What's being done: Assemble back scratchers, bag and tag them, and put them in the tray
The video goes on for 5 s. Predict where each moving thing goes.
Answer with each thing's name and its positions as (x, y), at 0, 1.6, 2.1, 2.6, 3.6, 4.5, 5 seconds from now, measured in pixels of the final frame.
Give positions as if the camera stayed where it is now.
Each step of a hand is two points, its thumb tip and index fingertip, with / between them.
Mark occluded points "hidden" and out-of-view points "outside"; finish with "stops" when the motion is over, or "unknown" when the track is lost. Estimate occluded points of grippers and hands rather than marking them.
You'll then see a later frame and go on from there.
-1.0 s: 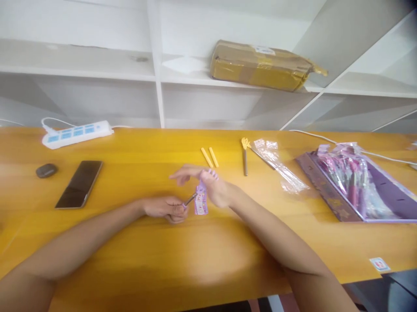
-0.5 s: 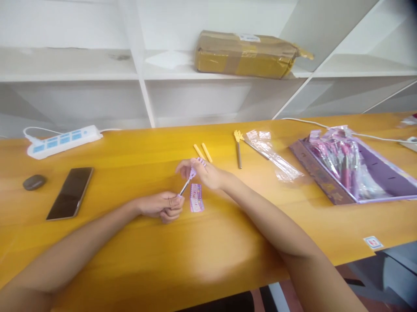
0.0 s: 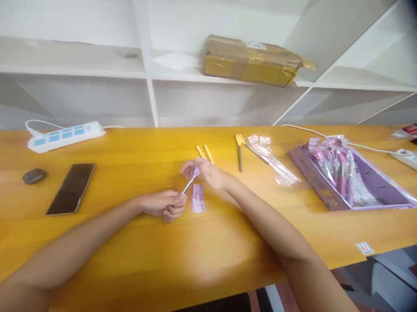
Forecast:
purple back scratcher: (185, 190) (188, 192) (188, 191) (196, 190) (250, 172) (214, 194) (206, 199)
clear plastic bag: (275, 161) (271, 155) (246, 163) (180, 185) (159, 166) (154, 163) (158, 164)
left hand: (185, 197)/(174, 205) (187, 198)/(173, 207) (187, 195)/(194, 196) (194, 216)/(195, 215) (181, 179)/(181, 182) (179, 176)/(179, 180) (187, 188)/(189, 186)
right hand: (196, 156)/(182, 175) (277, 165)/(288, 164) unknown

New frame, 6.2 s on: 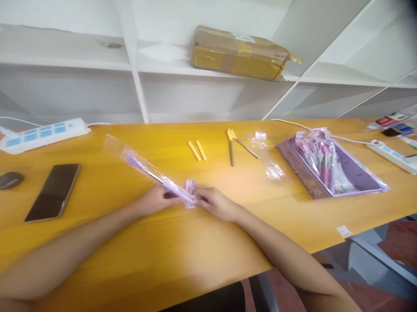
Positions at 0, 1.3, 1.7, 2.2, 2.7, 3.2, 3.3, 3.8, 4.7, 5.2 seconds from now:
purple back scratcher: (160, 180) (171, 175) (167, 170) (163, 167) (164, 166) (167, 167) (168, 167) (173, 168) (176, 168) (167, 193)
clear plastic bag: (150, 172) (164, 164) (163, 165) (162, 163) (164, 162) (166, 162) (168, 162) (175, 160) (181, 161) (170, 189)
purple paper tag: (190, 204) (190, 204) (190, 204) (192, 202) (194, 198) stops
left hand: (184, 199)/(185, 197) (185, 210)/(188, 205) (184, 201)/(186, 197) (179, 189)/(177, 192) (178, 190)/(175, 192) (180, 194)/(178, 196) (179, 195)/(178, 196) (177, 199)/(176, 197) (172, 199)/(180, 171) (173, 184)/(176, 187)
right hand: (193, 202)/(194, 204) (189, 206)/(187, 204) (193, 197)/(193, 191) (189, 210)/(185, 197) (190, 207)/(191, 189) (192, 204)/(189, 186) (192, 204)/(189, 187) (192, 197)/(195, 190) (199, 193)/(195, 189) (199, 189)/(199, 187)

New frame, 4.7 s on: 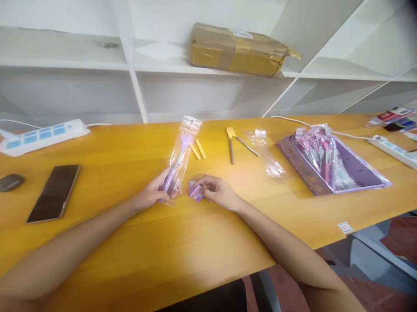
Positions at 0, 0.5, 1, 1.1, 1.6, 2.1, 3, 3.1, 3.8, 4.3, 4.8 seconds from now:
purple back scratcher: (176, 167) (167, 192) (174, 228) (177, 236) (174, 247) (174, 247) (173, 256) stops
clear plastic bag: (180, 160) (169, 189) (175, 226) (178, 234) (175, 240) (175, 242) (175, 245) stops
purple paper tag: (197, 193) (197, 196) (203, 198) (201, 200) (197, 197) (194, 187) (188, 183) (188, 183) (185, 186) stops
left hand: (172, 198)/(180, 170) (173, 183)/(176, 187) (186, 211)/(180, 215) (187, 214)/(186, 216) (180, 189)/(184, 178) (179, 184)/(179, 185) (178, 184)/(177, 184) (178, 184)/(177, 183) stops
right hand: (199, 192)/(195, 188) (198, 188)/(199, 186) (198, 191)/(191, 186) (196, 193)/(189, 189) (194, 192)/(192, 190) (199, 188)/(198, 180) (196, 187)/(199, 186) (196, 187)/(198, 186) (193, 192)/(194, 188) stops

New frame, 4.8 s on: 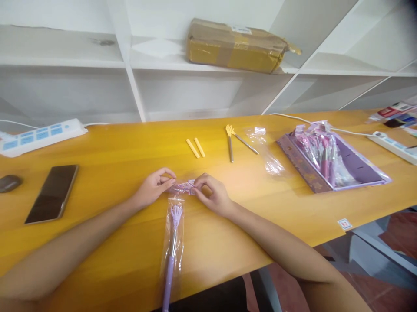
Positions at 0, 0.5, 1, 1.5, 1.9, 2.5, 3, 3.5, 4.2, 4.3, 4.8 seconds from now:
purple paper tag: (184, 186) (183, 187) (182, 188) (180, 191) (177, 193) (177, 193) (177, 193) (182, 193) (182, 197) stops
left hand: (176, 180)/(174, 179) (176, 181)/(174, 180) (177, 183)/(174, 179) (178, 185)/(173, 180) (177, 184)/(172, 180) (175, 181)/(171, 178) (176, 181)/(172, 179) (183, 196)/(181, 187) (182, 202)/(184, 190) (182, 199)/(182, 190) (182, 196)/(180, 189)
right hand: (194, 189)/(196, 188) (192, 192)/(192, 191) (193, 193)/(185, 183) (193, 195)/(183, 191) (191, 197)/(180, 193) (192, 199)/(179, 192) (194, 195)/(181, 187) (198, 195)/(186, 191) (196, 201)/(183, 200) stops

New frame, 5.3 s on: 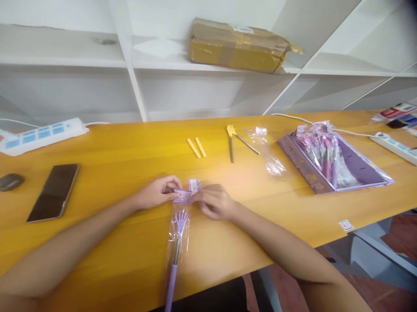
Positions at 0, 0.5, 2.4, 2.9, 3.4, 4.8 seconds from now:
clear plastic bag: (177, 250) (175, 251) (333, 143) hidden hidden hidden
yellow scratcher head on metal rod: (245, 142) (245, 142) (245, 142) (245, 142) (240, 130) (201, 138)
yellow plastic handle: (201, 147) (201, 147) (201, 147) (201, 147) (201, 147) (175, 182)
left hand: (182, 195)/(179, 190) (180, 195)/(177, 186) (174, 184)/(179, 186) (176, 185)/(179, 187) stops
right hand: (202, 200)/(191, 202) (186, 215)/(181, 202) (337, 156)/(332, 154) (268, 132)/(268, 129) (242, 134)/(246, 129) (211, 129)/(200, 147)

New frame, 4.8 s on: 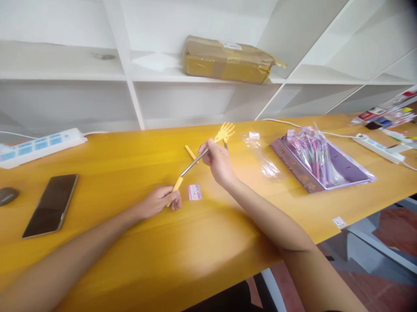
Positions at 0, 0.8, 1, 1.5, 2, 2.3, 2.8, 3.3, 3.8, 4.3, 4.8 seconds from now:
yellow scratcher head on metal rod: (207, 150) (208, 153) (209, 152) (208, 152) (206, 154) (206, 154) (206, 158) (200, 165) (196, 164) (204, 167) (199, 171)
left hand: (180, 193)/(178, 205) (178, 190)/(183, 186) (178, 191)/(182, 187) (179, 192)/(181, 186) (179, 192)/(179, 185) (179, 192)/(178, 186) (179, 192)/(178, 186) (179, 192)/(178, 186) (180, 192)/(180, 191) (180, 194)/(180, 199) (181, 194)/(179, 200)
right hand: (209, 137)/(200, 154) (209, 140)/(200, 156) (205, 144)/(197, 158) (204, 146)/(197, 158) (203, 150)/(196, 163) (203, 150)/(195, 163) (201, 156)/(193, 167) (195, 162)/(188, 174) (192, 166)/(182, 176) (209, 154)/(196, 165) (203, 160)/(194, 170)

